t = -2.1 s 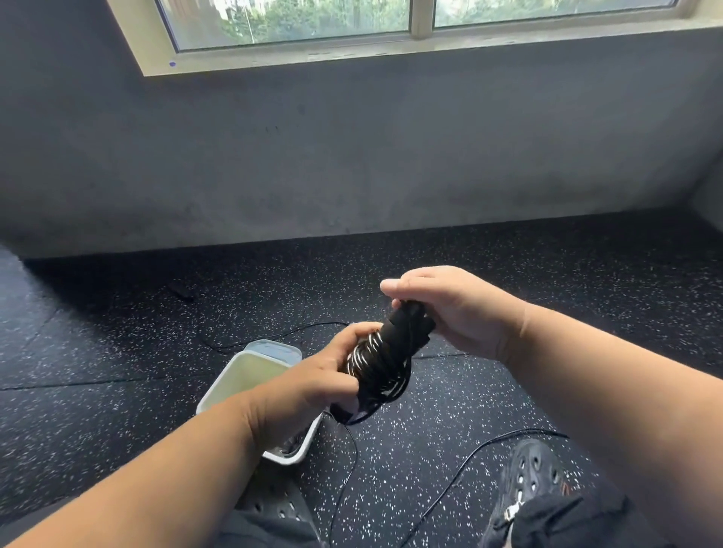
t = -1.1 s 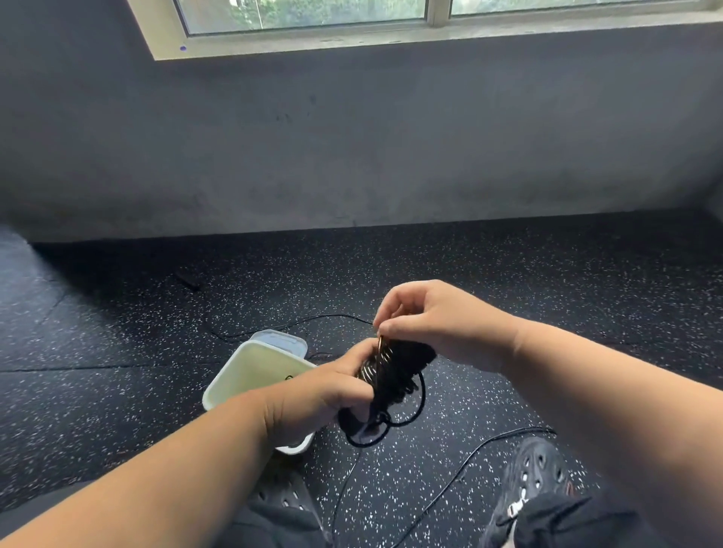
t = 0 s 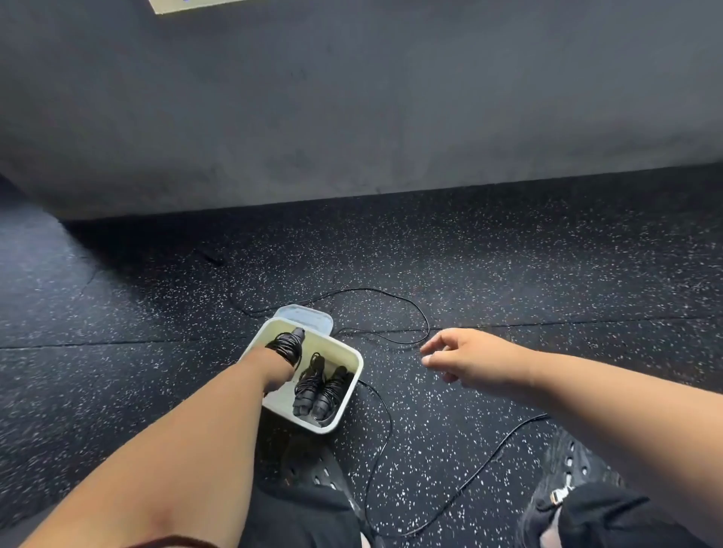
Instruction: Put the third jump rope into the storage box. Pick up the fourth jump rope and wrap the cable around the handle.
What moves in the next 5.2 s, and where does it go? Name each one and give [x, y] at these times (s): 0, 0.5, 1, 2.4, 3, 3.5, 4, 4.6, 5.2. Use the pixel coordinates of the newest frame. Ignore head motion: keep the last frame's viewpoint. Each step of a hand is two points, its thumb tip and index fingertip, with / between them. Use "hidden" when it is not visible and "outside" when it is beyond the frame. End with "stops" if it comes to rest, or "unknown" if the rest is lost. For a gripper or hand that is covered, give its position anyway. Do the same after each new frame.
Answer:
black jump rope: [285, 349] [286, 360] [282, 370] stops
black jump rope with foam handles: [390, 420] [390, 420] [390, 420] [378, 302] [455, 291] [406, 298] [445, 298] [417, 398] [447, 292]
left hand: [287, 376]/[284, 371] [284, 381]/[270, 382] [355, 373]/[350, 381] [291, 174]/[308, 157] [503, 349]/[516, 329] [425, 175]/[431, 220] [483, 361]/[482, 347] [369, 157]/[408, 185] [492, 336]/[476, 331]
right hand: [421, 359]/[420, 357] [432, 364]/[433, 364] [442, 380]/[444, 382] [421, 366]/[442, 390] [466, 203]/[476, 249] [441, 271]/[381, 355] [484, 166]/[490, 225] [421, 308]/[431, 347] [476, 194]/[436, 219]

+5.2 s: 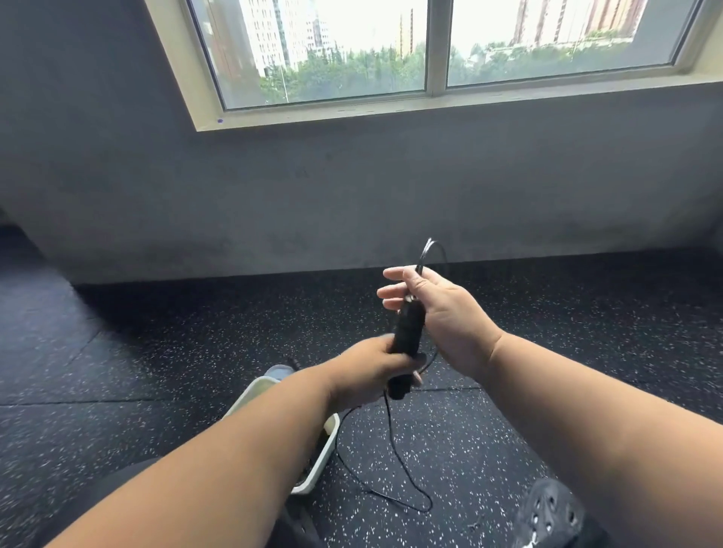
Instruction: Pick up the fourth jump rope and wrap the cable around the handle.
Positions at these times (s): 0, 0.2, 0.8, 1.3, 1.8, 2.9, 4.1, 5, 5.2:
black jump rope with foam handles: [407, 342] [391, 307] [344, 317] [424, 397] [386, 332] [406, 381] [388, 371] [379, 375] [395, 376]
left hand: [426, 364]/[418, 364] [409, 322]/[412, 319] [354, 324]/[364, 316] [434, 416]/[457, 425] [400, 333]/[405, 338] [405, 388]/[429, 377] [398, 389]/[422, 371] [405, 380]/[409, 374] [417, 394]/[415, 394]
right hand: [406, 266]/[384, 282] [421, 272]/[363, 311] [407, 267]/[413, 297] [442, 220]/[435, 247] [424, 290]/[390, 338] [459, 259]/[443, 286] [385, 291]/[369, 306] [362, 341]/[354, 337] [369, 357]/[363, 350]

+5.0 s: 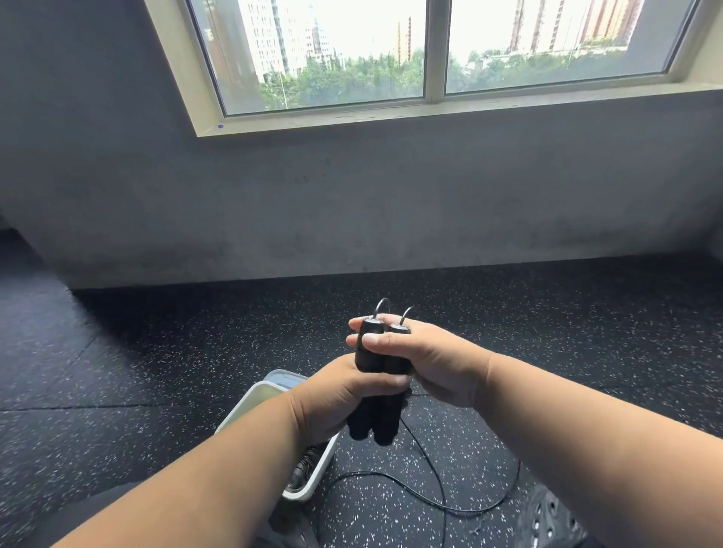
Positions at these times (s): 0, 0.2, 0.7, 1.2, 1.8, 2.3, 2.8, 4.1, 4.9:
black jump rope with foam handles: [381, 379] [396, 380] [436, 424] [405, 391] [404, 394] [395, 389] [384, 405] [347, 365] [399, 393]
left hand: [407, 384]/[410, 378] [418, 398]/[416, 398] [392, 401]/[419, 330] [374, 384]/[375, 352] [378, 388]/[377, 361] [364, 380]/[370, 363] [389, 429]/[386, 382] [336, 378]/[326, 365] [380, 402]/[376, 382]
right hand: [363, 345]/[355, 341] [370, 361]/[365, 354] [394, 415]/[393, 412] [406, 415]/[396, 399] [406, 405]/[382, 397] [395, 409]/[373, 397] [404, 413]/[388, 396] [358, 378]/[369, 376] [390, 351]/[396, 349]

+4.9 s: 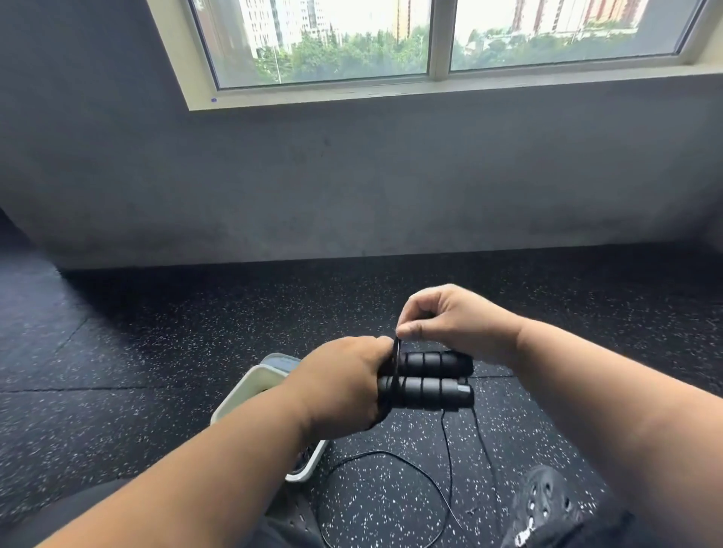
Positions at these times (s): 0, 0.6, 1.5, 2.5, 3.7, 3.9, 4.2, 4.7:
black jump rope with foam handles: [407, 380] [342, 344] [344, 334] [333, 324] [359, 348] [344, 351] [386, 417] [391, 388]
left hand: [387, 388]/[383, 368] [320, 366]/[325, 344] [359, 378]/[352, 331] [339, 361]/[336, 317] [376, 386]/[350, 343] [329, 375]/[341, 328] [367, 428]/[395, 391] [394, 425]/[407, 363]
right hand: [398, 336]/[404, 335] [359, 386]/[369, 393] [370, 397]/[375, 404] [366, 390]/[384, 400] [374, 365]/[395, 397] [369, 392]/[390, 402] [384, 401]/[393, 385] [390, 351]/[403, 355]

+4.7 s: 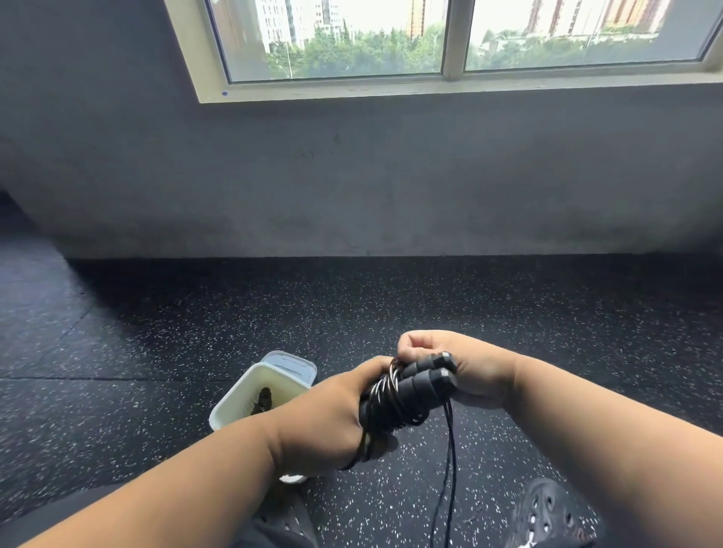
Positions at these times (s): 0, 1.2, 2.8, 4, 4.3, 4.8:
black jump rope with foam handles: [395, 398] [406, 449] [408, 453] [367, 444] [361, 422] [367, 396]
left hand: [397, 436]/[413, 372] [378, 460]/[425, 407] [401, 461]/[404, 449] [400, 424]/[400, 432] [361, 426]/[377, 438] [380, 404]/[398, 413]
right hand: [395, 359]/[408, 364] [395, 401]/[411, 399] [391, 422]/[398, 407] [343, 416]/[332, 362] [334, 427]/[329, 406] [359, 406]/[355, 397]

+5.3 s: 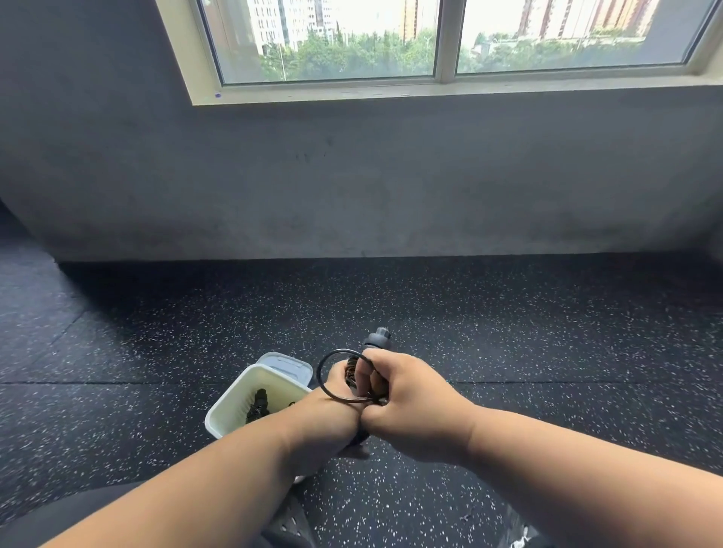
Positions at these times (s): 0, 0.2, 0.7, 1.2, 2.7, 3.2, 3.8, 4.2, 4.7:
black jump rope with foam handles: [361, 380] [362, 382] [371, 388] [356, 357] [345, 342] [354, 345] [352, 348] [341, 347] [340, 344]
left hand: [396, 386]/[388, 374] [402, 409]/[394, 385] [404, 402]/[401, 396] [360, 368]/[379, 372] [333, 353]/[365, 360] [344, 357]/[375, 372] [354, 372]/[370, 365] [330, 354]/[365, 362] [327, 353]/[367, 362]
right hand: [371, 405]/[377, 393] [363, 410]/[373, 396] [371, 391]/[391, 386] [380, 359]/[374, 365] [366, 369]/[363, 401] [358, 378]/[395, 404] [360, 366]/[369, 401] [339, 412]/[356, 322] [347, 380]/[351, 349]

